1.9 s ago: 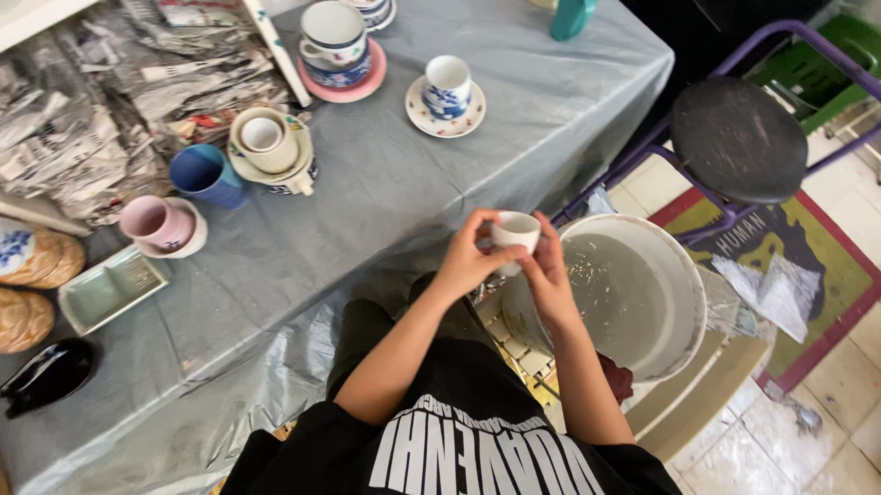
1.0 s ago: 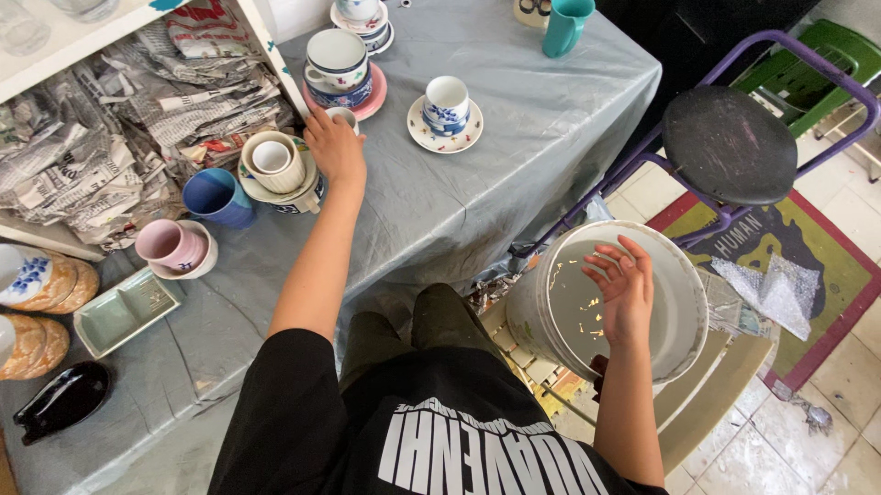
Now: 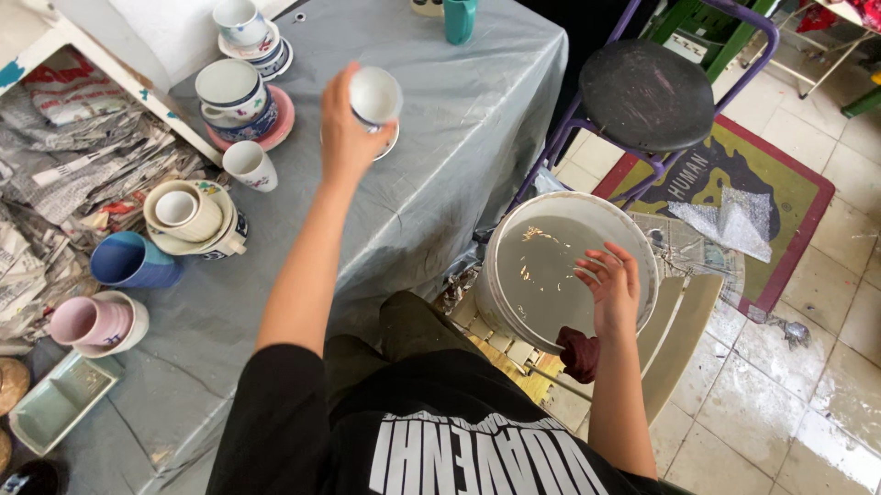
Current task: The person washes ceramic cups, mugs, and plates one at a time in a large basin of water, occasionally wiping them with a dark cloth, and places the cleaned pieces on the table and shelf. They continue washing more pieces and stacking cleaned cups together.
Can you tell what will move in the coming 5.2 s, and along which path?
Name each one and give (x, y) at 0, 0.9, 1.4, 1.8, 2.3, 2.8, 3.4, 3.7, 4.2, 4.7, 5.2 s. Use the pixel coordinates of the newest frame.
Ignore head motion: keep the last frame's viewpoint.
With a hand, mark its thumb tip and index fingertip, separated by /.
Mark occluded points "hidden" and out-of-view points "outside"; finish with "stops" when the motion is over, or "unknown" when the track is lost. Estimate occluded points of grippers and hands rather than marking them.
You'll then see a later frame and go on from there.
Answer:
white cup with blue floral pattern: (373, 99) (556, 285) (547, 285) (554, 289) (550, 293) (609, 258) (579, 265) (539, 266) (539, 239) (301, 206) (307, 210)
left hand: (393, 121)/(353, 66) (559, 274)/(559, 290) (551, 256)/(545, 267) (563, 269)/(539, 274) (561, 276)/(546, 284) (564, 250)/(560, 256) (579, 245)/(591, 260) (525, 285)/(541, 246) (540, 268)/(551, 215) (333, 205)/(278, 193) (343, 217)/(291, 206)
right hand: (611, 260)/(608, 244) (540, 298)/(569, 262) (528, 302)/(543, 266) (525, 295)/(549, 278) (530, 312)/(543, 274) (588, 280)/(618, 241) (559, 289)/(590, 244) (580, 289)/(601, 267) (602, 284)/(607, 270) (582, 250)/(584, 240) (289, 179)/(260, 158)

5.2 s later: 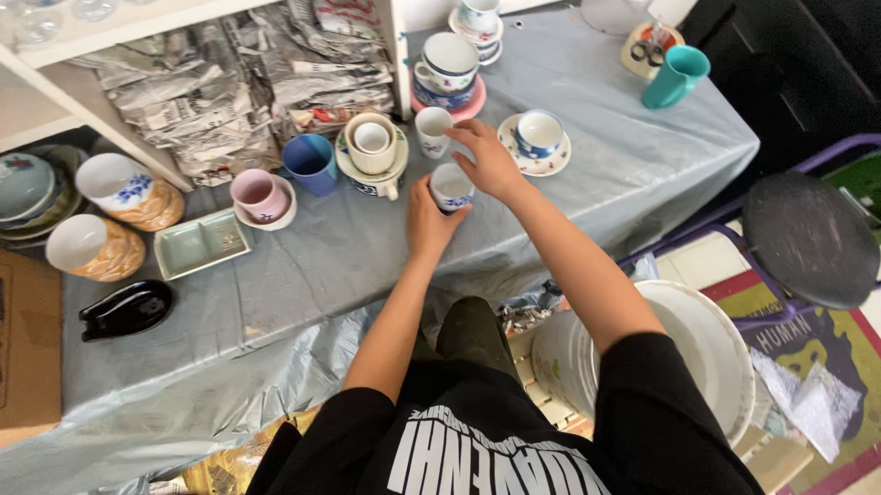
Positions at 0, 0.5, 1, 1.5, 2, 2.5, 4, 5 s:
small white cup: (434, 131) (453, 107) (438, 126) stops
white cup with blue floral pattern: (452, 188) (448, 164) (442, 148) (437, 141) stops
blue and white checkered cup: (538, 135) (538, 135) (538, 135) (534, 135) (572, 205) (653, 353) (628, 364) (624, 356)
left hand: (467, 209)/(431, 178) (468, 184)/(426, 151) (461, 157)/(414, 127) (478, 185)/(420, 156) (535, 215)/(536, 198) (633, 356)/(646, 320) (604, 355)/(609, 335) (610, 346)/(622, 332)
right hand: (452, 155)/(442, 127) (457, 127)/(461, 116) (443, 143)/(438, 130) (507, 152)/(566, 108) (544, 232)/(602, 182) (657, 362)/(672, 341) (630, 378)/(650, 353) (604, 421)/(607, 408)

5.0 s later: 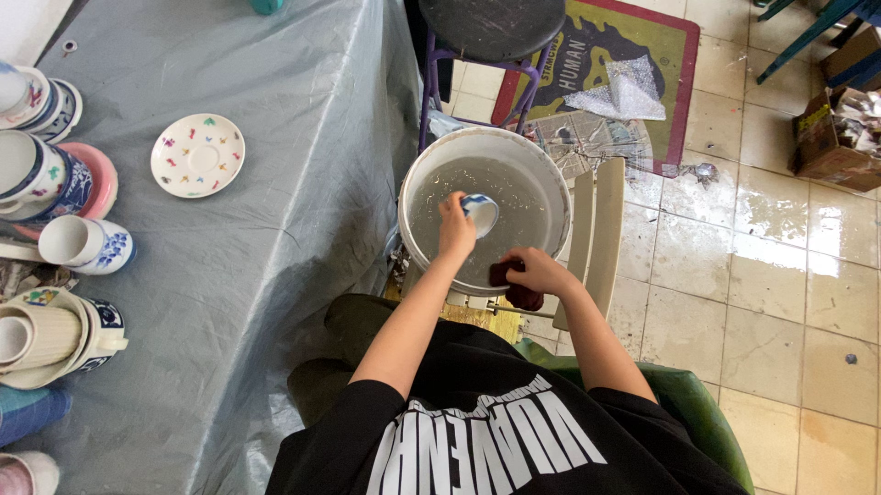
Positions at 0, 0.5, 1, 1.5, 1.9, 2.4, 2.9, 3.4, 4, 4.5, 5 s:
small white cup: (70, 241) (70, 241) (70, 241) (70, 241) (70, 241) (70, 241) (70, 241) (70, 241) (70, 241) (70, 241) (74, 214)
white cup with blue floral pattern: (109, 249) (109, 249) (109, 249) (109, 249) (109, 249) (109, 249) (109, 249) (109, 249) (109, 249) (109, 249) (101, 232)
blue and white checkered cup: (478, 214) (493, 221) (492, 216) (505, 221) (500, 207) (512, 200) (504, 197) (488, 218) (214, 242) (171, 276) (168, 258)
dark maroon cloth: (515, 282) (502, 260) (509, 258) (514, 269) (519, 278) stops
left hand: (465, 215)/(462, 197) (489, 207)/(491, 208) (486, 203)/(481, 204) (509, 226)/(500, 208) (479, 209)/(500, 189) (456, 225)/(474, 171) (474, 182)/(494, 181) (471, 205)/(481, 207) (269, 246)/(259, 235) (235, 264)/(150, 281) (228, 245)/(164, 263)
right hand: (507, 274)/(502, 260) (491, 240)/(486, 222) (486, 244)/(481, 220) (499, 255)/(495, 243) (496, 238)/(514, 207) (534, 201)/(527, 173) (503, 228)/(524, 179) (520, 222)/(532, 192) (412, 211)/(404, 185) (142, 249)/(99, 178) (106, 236)/(84, 170)

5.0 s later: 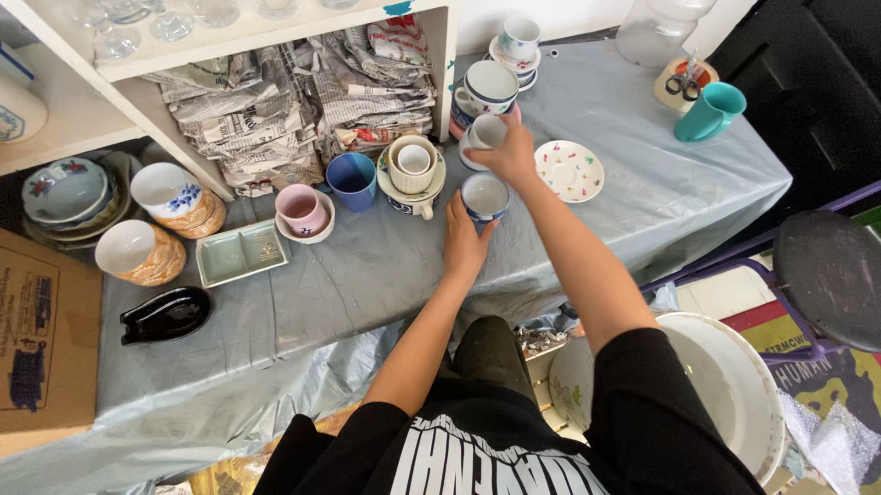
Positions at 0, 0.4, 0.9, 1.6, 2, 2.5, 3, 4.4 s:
small white cup: (487, 133) (493, 144) (475, 145) (470, 140) stops
white cup with blue floral pattern: (476, 151) (484, 168) (470, 166) (468, 159) stops
blue and white checkered cup: (485, 198) (484, 188) (471, 180) (467, 173) stops
white saucer with colorful pattern: (567, 170) (567, 170) (567, 170) (567, 170) (572, 184) (704, 351) (652, 395) (626, 379)
left hand: (496, 221)/(458, 192) (498, 199)/(457, 171) (491, 203)/(448, 175) (506, 233)/(480, 197) (535, 245)/(511, 211) (651, 334)/(656, 313) (615, 374)/(620, 354) (612, 362)/(608, 354)
right hand: (464, 152)/(496, 114) (478, 168)/(501, 126) (457, 167)/(482, 117) (576, 181)/(607, 180) (601, 184)/(608, 185) (714, 362)/(711, 353) (663, 395)/(671, 389) (641, 426)/(646, 414)

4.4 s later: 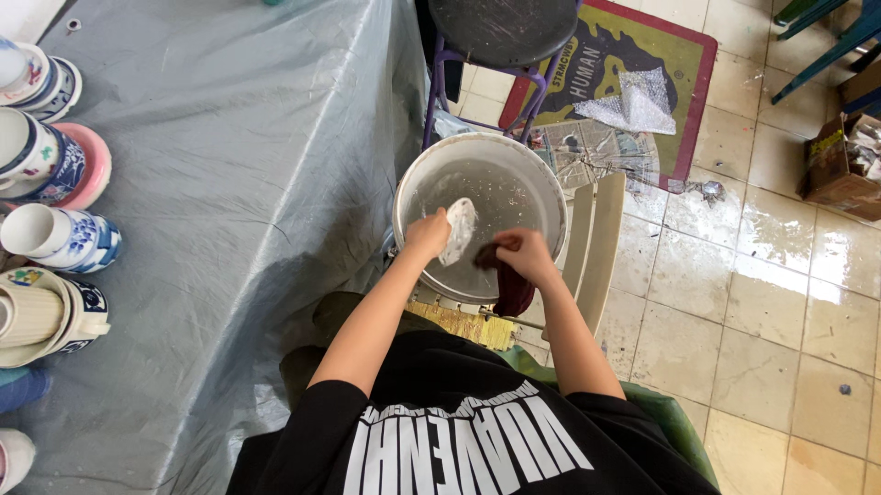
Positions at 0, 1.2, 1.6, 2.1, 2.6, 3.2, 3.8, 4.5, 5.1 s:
white saucer with colorful pattern: (456, 231) (484, 211) (498, 200) (505, 212) (548, 176) (435, 152) (231, 208) (209, 217) (209, 217)
dark maroon cloth: (508, 276) (483, 263) (506, 289) (506, 289) (506, 289) (506, 289) hidden hidden hidden
stack of cream cups and patterned mug: (38, 315) (38, 315) (38, 315) (38, 315) (38, 315) (38, 315) (38, 315) (43, 317) (56, 345)
left hand: (444, 223)/(439, 220) (462, 200)/(461, 191) (475, 198)/(481, 174) (460, 216)/(454, 189) (469, 218)/(468, 203) (343, 225)/(342, 208) (217, 303)/(215, 289) (190, 311)/(190, 318) (197, 350)/(155, 358)
right hand: (496, 249)/(495, 236) (478, 262)/(473, 245) (501, 226)/(532, 197) (535, 203)/(535, 198) (585, 166)/(578, 171) (479, 137)/(468, 135) (261, 180)/(264, 165) (203, 268)/(198, 262) (156, 291)/(157, 289)

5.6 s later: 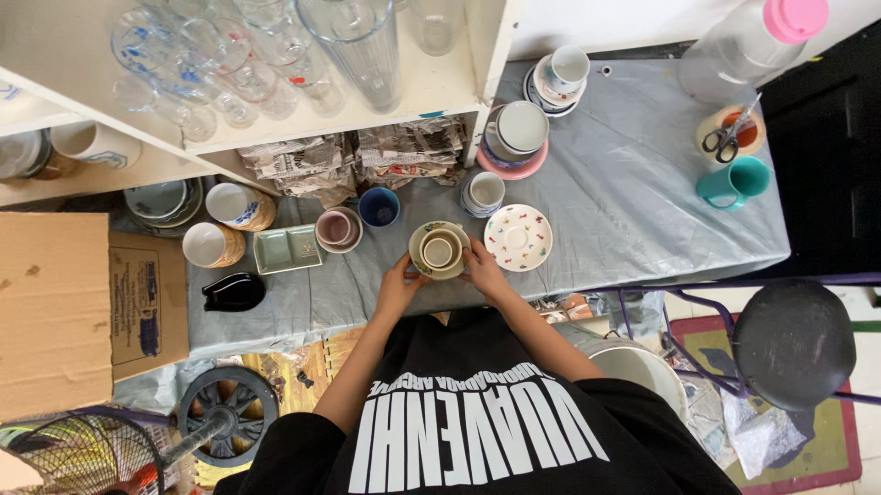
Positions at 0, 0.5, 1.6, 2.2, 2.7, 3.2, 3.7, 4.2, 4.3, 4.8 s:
small white cup: (486, 190) (486, 190) (488, 189) (442, 232) (391, 259) (378, 263) (363, 268) (330, 280) (326, 282) (317, 283)
white cup with blue floral pattern: (480, 198) (480, 198) (484, 201) (443, 241) (399, 262) (385, 268) (370, 274) (340, 285) (337, 286) (327, 288)
blue and white checkered cup: (475, 206) (475, 206) (481, 209) (444, 248) (406, 265) (390, 274) (374, 280) (345, 290) (342, 291) (334, 294)
white saucer with colorful pattern: (518, 237) (518, 237) (513, 245) (497, 236) (456, 215) (441, 210) stops
stack of cream cups and patterned mug: (439, 250) (506, 236) (522, 235) (500, 227) (455, 207) (440, 198) stops
left hand: (428, 277)/(414, 248) (488, 260)/(481, 232) (488, 222)/(469, 163) (451, 258)/(426, 217) (418, 278)/(383, 243) (408, 279)/(372, 248) (396, 279)/(359, 254) (375, 285)/(331, 265) (373, 285)/(328, 267) (364, 284)/(320, 270)
right hand: (463, 248)/(460, 233) (531, 239)/(528, 224) (549, 242)/(540, 239) (525, 241)/(524, 230) (482, 221)/(483, 212) (464, 220)/(471, 212) (404, 242)/(400, 225) (370, 239)/(328, 212) (371, 234)/(332, 211) (362, 234)/(329, 198)

